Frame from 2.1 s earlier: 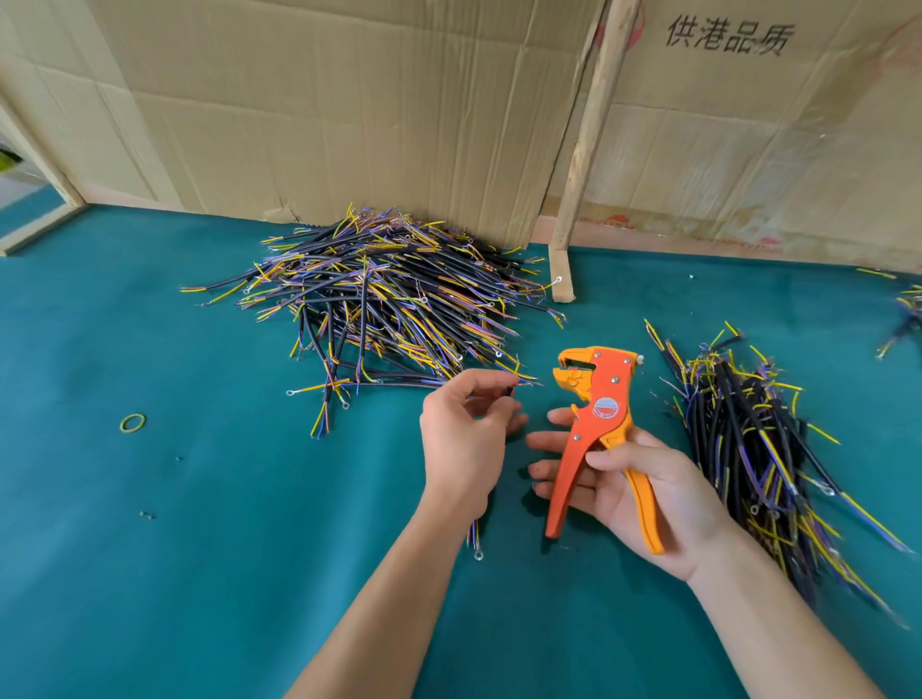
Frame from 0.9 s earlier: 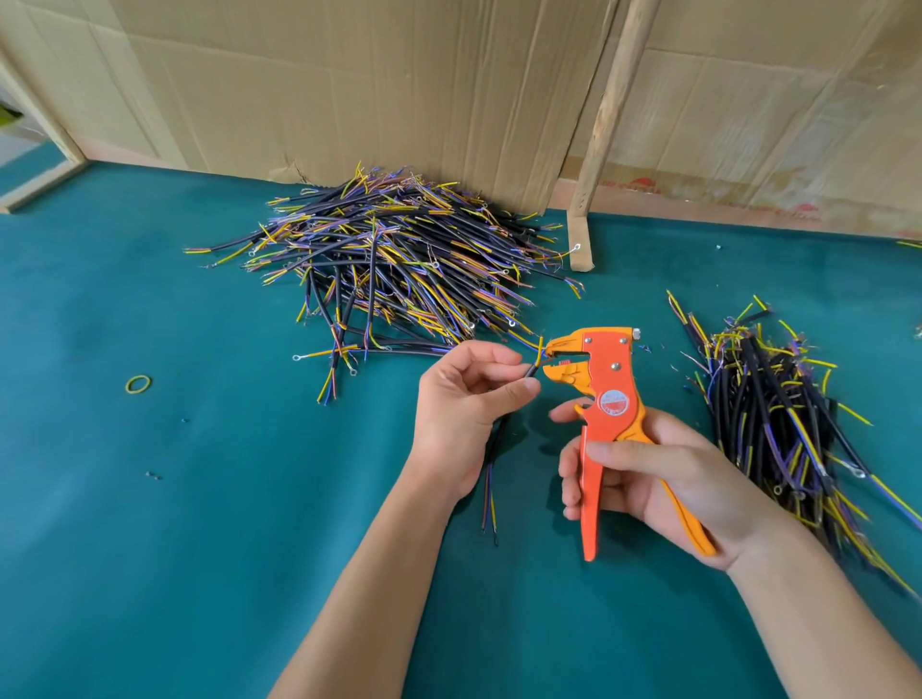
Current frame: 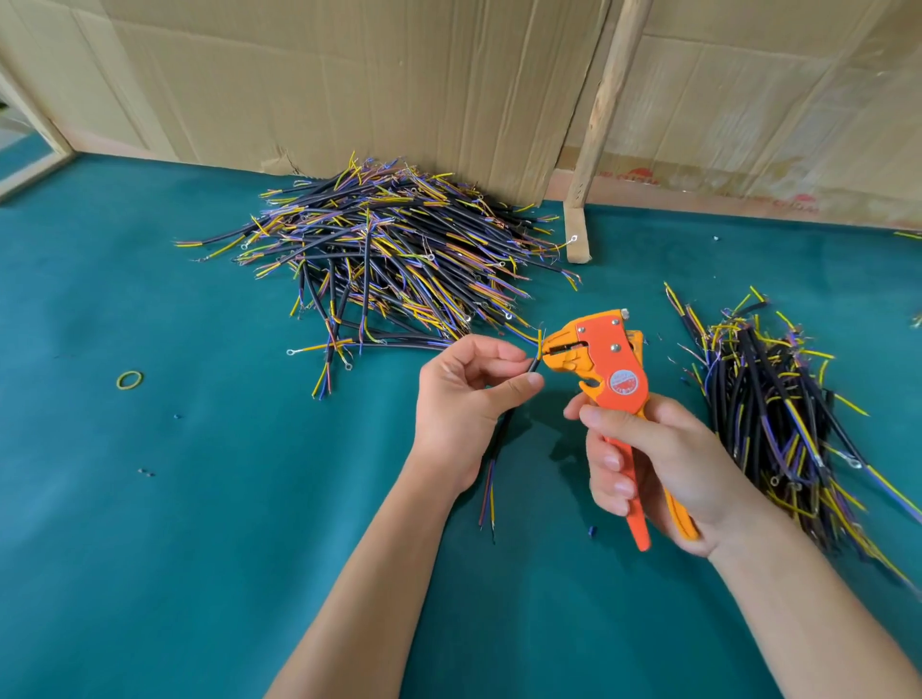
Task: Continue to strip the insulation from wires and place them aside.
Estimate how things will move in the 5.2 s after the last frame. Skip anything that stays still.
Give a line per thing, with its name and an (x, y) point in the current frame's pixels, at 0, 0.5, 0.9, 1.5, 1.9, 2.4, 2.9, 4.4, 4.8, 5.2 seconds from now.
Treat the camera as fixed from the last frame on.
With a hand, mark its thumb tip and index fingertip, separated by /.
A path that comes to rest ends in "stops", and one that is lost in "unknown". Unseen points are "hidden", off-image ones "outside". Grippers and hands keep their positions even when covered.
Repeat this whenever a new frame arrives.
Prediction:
orange wire stripper: (621, 392) (631, 391) (619, 397) (614, 399) (620, 395) (633, 385) (623, 393) (637, 363) (642, 372) (643, 369)
black cable with colored wire ends: (500, 432) (498, 431) (495, 431) (488, 433) (494, 433) (498, 438) (505, 431) hidden outside outside
left hand: (540, 384)/(519, 361) (531, 377)/(516, 357) (527, 375)/(513, 356) (527, 380)/(517, 360) (526, 376)/(518, 359) (525, 376)/(523, 359) (530, 375)/(540, 354) unknown
right hand: (578, 416)/(559, 421) (597, 430)/(578, 416) (586, 454)/(571, 421) (575, 453)/(571, 431) (569, 437)/(580, 434) (584, 424)/(582, 412) (587, 444)/(570, 415) (622, 384)/(575, 387) (619, 392)/(571, 378) (616, 388)/(570, 374)

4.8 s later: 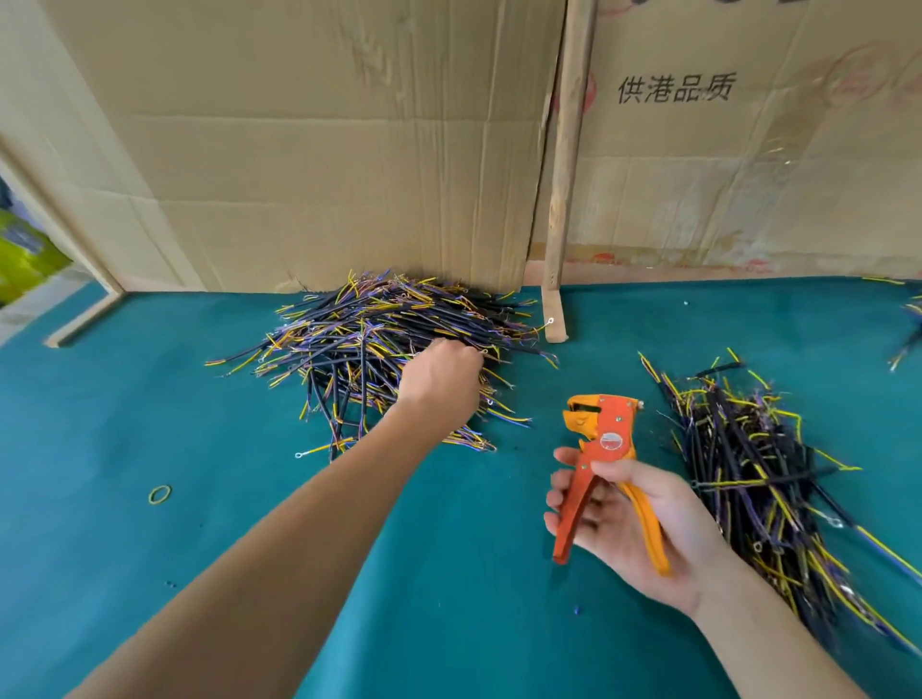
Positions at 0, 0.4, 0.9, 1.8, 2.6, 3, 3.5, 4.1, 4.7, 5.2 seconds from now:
orange wire stripper: (608, 450) (608, 448) (606, 448) (616, 431) (648, 425) (662, 422) (665, 422) (659, 422) (596, 455) (596, 444)
black cable with colored wire ends: hidden (516, 320) (513, 411) (481, 590) (477, 401) stops
black cable with colored wire ends: hidden (512, 388) (551, 485) (557, 478) (504, 279) (564, 459) (561, 466) (557, 471) (496, 472) (524, 576)
left hand: (460, 378)/(462, 381) (539, 291)/(533, 296) (522, 313)/(510, 320) (509, 489)/(537, 491) (478, 295)/(471, 322) (554, 485)/(556, 489) (512, 517)/(529, 525) (505, 529)/(513, 551) (426, 367)/(441, 383) (492, 473)/(496, 453)
right hand: (587, 472)/(547, 460) (582, 469)/(547, 455) (583, 472)/(544, 458) (586, 472)/(561, 426) (622, 458)/(589, 423) (638, 448)/(606, 420) (643, 438)/(611, 412) (639, 433)/(604, 414) (601, 496)/(543, 484) (594, 478)/(544, 470)

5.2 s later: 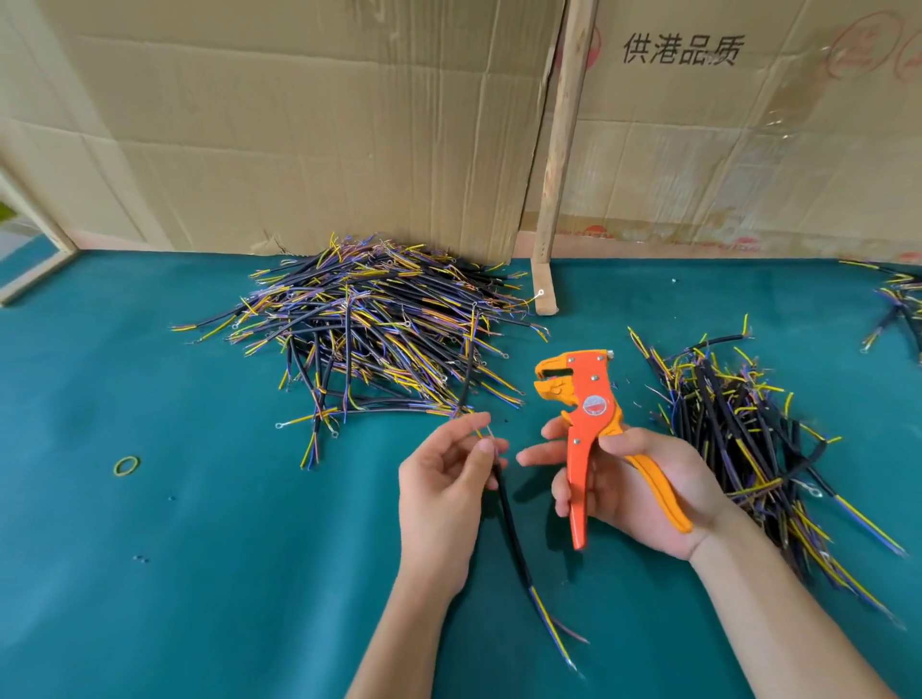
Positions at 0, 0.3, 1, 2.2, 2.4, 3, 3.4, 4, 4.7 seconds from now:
orange wire stripper: (592, 414) (602, 402) (615, 397) (614, 397) (618, 398) (604, 425) (605, 447) (606, 451) (609, 454)
black cable with colored wire ends: (514, 545) (534, 540) (521, 534) (509, 517) (519, 520) (488, 494) stops
left hand: (483, 443)/(487, 424) (521, 438)/(505, 411) (541, 457)/(544, 435) (518, 436)/(519, 429) (510, 453)/(519, 427) (496, 424)/(511, 420) (506, 427)/(525, 421) stops
right hand: (591, 448)/(537, 440) (593, 436)/(546, 419) (600, 411)/(558, 403) (600, 412)/(555, 399) (602, 412)/(558, 398) (580, 461)/(544, 444) (572, 490)/(547, 474) (571, 502)/(564, 489) (557, 511)/(591, 506)

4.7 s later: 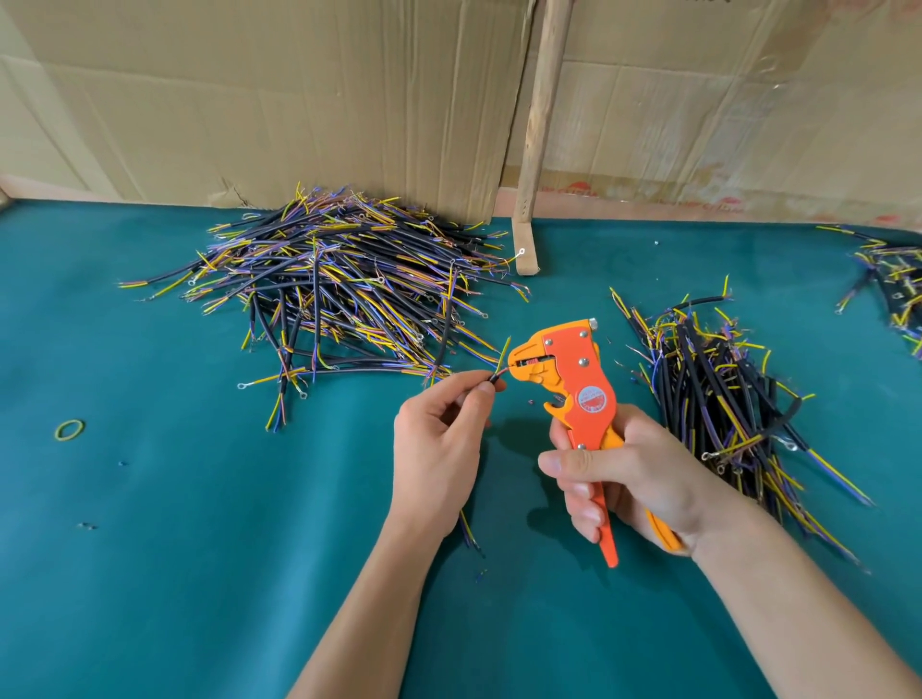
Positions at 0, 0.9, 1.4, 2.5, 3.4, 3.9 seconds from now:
orange wire stripper: (591, 408) (627, 390) (595, 404) (582, 404) (587, 406) (578, 409)
right hand: (537, 466)/(572, 461) (575, 386)/(581, 419) (571, 467)/(540, 422) (541, 465)/(544, 448) (529, 445)/(559, 459) (539, 486)/(531, 443)

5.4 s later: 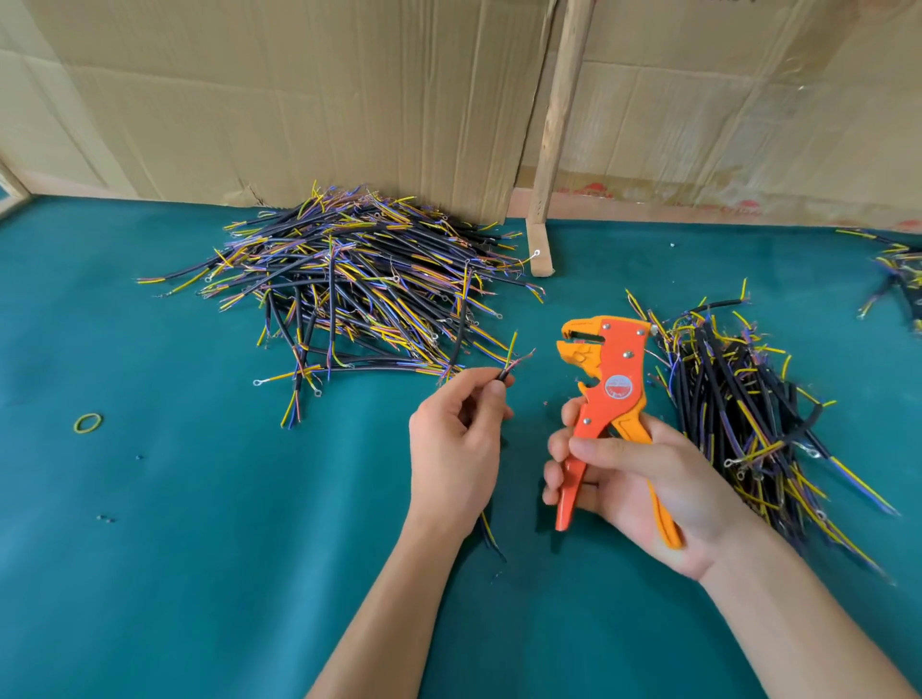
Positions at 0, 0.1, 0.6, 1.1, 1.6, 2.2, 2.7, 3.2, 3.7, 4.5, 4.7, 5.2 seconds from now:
orange wire stripper: (615, 395) (626, 393) (648, 381) (646, 380) (636, 380) (651, 376) (631, 383) (654, 377) (657, 375) (623, 386) stops
black cable with colored wire ends: (483, 458) (484, 458) (481, 482) (487, 494) (486, 493) (485, 498) (487, 500) (501, 495) (515, 495) (540, 500) (543, 501) (530, 503)
left hand: (491, 385)/(512, 386) (494, 388)/(512, 386) (508, 411)/(539, 398) (533, 416)/(542, 418) (535, 411)/(533, 411) (533, 418)/(536, 418) (536, 421)/(533, 422) (557, 426)/(554, 429) (555, 429)/(549, 430) (537, 415)/(529, 410) (541, 414)/(522, 394) (541, 417)/(543, 406)
right hand: (561, 457)/(557, 423) (576, 445)/(565, 415) (591, 429)/(575, 383) (590, 425)/(576, 383) (588, 426)/(570, 386) (600, 418)/(581, 380) (591, 421)/(559, 389) (619, 408)/(578, 378) (627, 400)/(579, 374) (593, 422)/(554, 400) (596, 420)/(558, 394) (588, 417)/(556, 393)

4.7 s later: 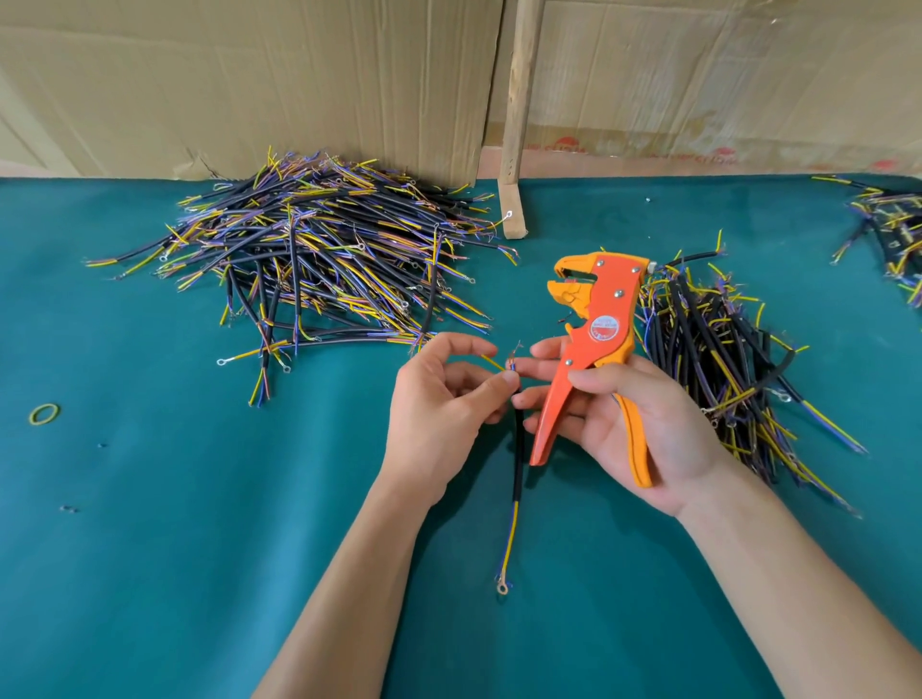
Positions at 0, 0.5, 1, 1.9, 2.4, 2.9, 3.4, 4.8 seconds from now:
orange wire stripper: (601, 337) (597, 340) (592, 344) (603, 334) (596, 336) (587, 372) (582, 391) (570, 378)
black cable with colored wire ends: (519, 461) (505, 464) (502, 464) (470, 459) (459, 449) (435, 441) (426, 451) (427, 447)
left hand: (513, 375)/(494, 357) (513, 378)/(514, 367) (496, 372)/(502, 367) (499, 366)/(514, 372) (493, 364)/(500, 369) (476, 362)/(482, 360) (489, 372)/(492, 380) (470, 361)/(471, 362)
right hand: (567, 377)/(530, 354) (559, 375)/(528, 354) (551, 383)/(524, 356) (566, 367)/(533, 340) (562, 366)/(528, 346) (572, 422)/(525, 415) (568, 450)/(529, 441) (524, 416)/(559, 440)

